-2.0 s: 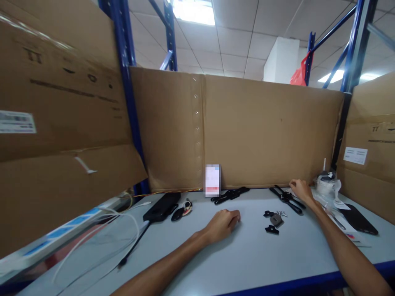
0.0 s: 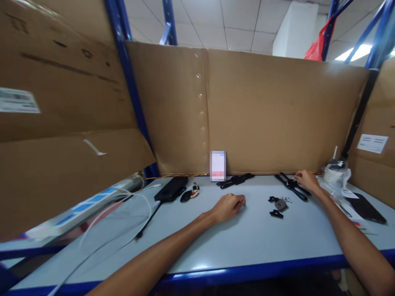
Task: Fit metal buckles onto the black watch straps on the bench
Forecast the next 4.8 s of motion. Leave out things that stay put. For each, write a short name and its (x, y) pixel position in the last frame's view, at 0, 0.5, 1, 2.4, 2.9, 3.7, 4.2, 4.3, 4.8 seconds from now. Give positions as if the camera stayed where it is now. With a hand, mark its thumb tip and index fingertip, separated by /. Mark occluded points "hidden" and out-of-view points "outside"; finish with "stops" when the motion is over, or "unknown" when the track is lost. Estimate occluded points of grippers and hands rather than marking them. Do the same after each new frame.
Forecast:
black watch strap: (236, 180) (236, 180) (236, 180) (242, 177) (242, 180) (242, 192) (243, 191) (243, 192) (247, 194)
square metal buckle plate: (280, 204) (280, 204) (280, 204) (280, 204) (280, 204) (280, 204) (278, 196) (272, 192) (254, 198)
left hand: (242, 202)/(245, 207) (243, 201)/(244, 207) (242, 202)/(244, 207) (240, 181)/(237, 178) (243, 185)/(241, 187) (241, 191)/(245, 198) (243, 188)/(245, 198) (243, 188)/(246, 199) (249, 191)/(249, 202)
right hand: (297, 177)/(295, 178) (297, 177)/(296, 178) (297, 177)/(296, 179) (285, 202)/(285, 199) (285, 198)/(283, 197) (279, 210)/(287, 206) (275, 200)/(282, 197) (268, 193)/(276, 193) (253, 197)/(258, 200)

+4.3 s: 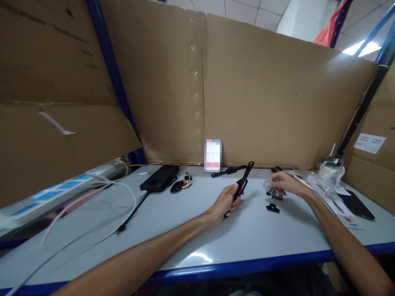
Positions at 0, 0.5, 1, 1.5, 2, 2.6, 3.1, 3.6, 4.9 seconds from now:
black watch strap: (241, 186) (245, 188) (248, 190) (248, 189) (248, 192) (246, 192) (247, 193) (245, 195) (249, 194)
square metal buckle plate: (270, 187) (251, 193) (245, 188) (246, 187) (246, 190) (244, 190) (246, 191) hidden hidden
black buckle clip: (269, 193) (269, 193) (269, 193) (269, 193) (269, 193) (266, 189) (257, 191) (246, 193) (246, 191)
left hand: (240, 182)/(242, 193) (246, 185)/(246, 197) (249, 189)/(245, 199) (249, 190)/(248, 197) (248, 192)/(242, 199) (245, 194)/(242, 198) (248, 194)/(243, 199) (245, 196)/(241, 200) (248, 195)/(242, 199)
right hand: (265, 188)/(273, 188) (251, 192)/(255, 194) (251, 193)/(253, 196) (251, 193)/(254, 196) (281, 178)/(282, 183) (269, 191)/(267, 190) (262, 178)/(258, 179) (255, 193)/(250, 194) (283, 184)/(280, 182)

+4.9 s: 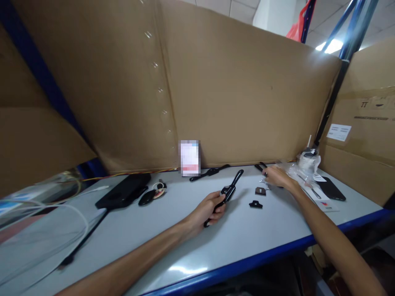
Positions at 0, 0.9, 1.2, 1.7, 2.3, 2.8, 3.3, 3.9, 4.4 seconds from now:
right hand: (266, 179)/(264, 176) (228, 183)/(228, 184) (226, 186)/(225, 189) (227, 189)/(226, 195) (226, 188)/(227, 190) (226, 184)/(231, 192) (226, 187)/(224, 190) (224, 186)/(229, 193) (223, 187)/(235, 194)

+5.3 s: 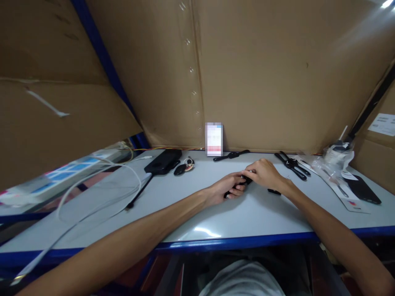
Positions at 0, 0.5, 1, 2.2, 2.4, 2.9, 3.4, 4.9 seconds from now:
black watch strap: (245, 180) (246, 180) (248, 178) (248, 165) stops
black buckle clip: hidden (246, 176) (248, 175) (244, 165) stops
left hand: (247, 183)/(247, 178) (248, 182)/(249, 177) (249, 182)/(253, 176) (249, 170)/(249, 167) (248, 170)/(248, 167) (247, 168)/(247, 165) (247, 168)/(248, 163) (246, 167)/(246, 168)
right hand: (243, 170)/(250, 179) (246, 169)/(251, 177) (249, 164)/(256, 174) (249, 174)/(248, 175) (257, 166)/(255, 165) (250, 171)/(250, 171) (248, 174)/(248, 175) (248, 163)/(248, 167)

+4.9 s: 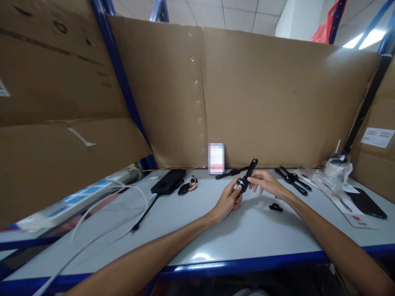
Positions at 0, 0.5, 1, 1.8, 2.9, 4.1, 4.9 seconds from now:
right hand: (247, 180)/(248, 183) (243, 180)/(246, 187) (245, 181)/(246, 185) (243, 183)/(245, 190) (254, 168)/(258, 180) (245, 178)/(248, 190) (247, 171)/(247, 190)

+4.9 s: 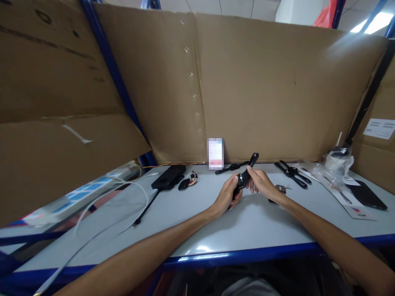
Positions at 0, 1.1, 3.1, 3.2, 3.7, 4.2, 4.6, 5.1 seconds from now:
black watch strap: (244, 178) (240, 178) hidden (284, 178) (285, 174) stops
black watch strap: (233, 167) (233, 167) (233, 167) (233, 167) (233, 167) (233, 167) (234, 166) (240, 183)
left hand: (240, 175)/(244, 184) (244, 180)/(246, 181) (244, 195)/(250, 196) (243, 196)/(250, 197) (243, 198)/(251, 200) (247, 189)/(252, 184) (240, 170)/(241, 169) (240, 187)/(240, 184)

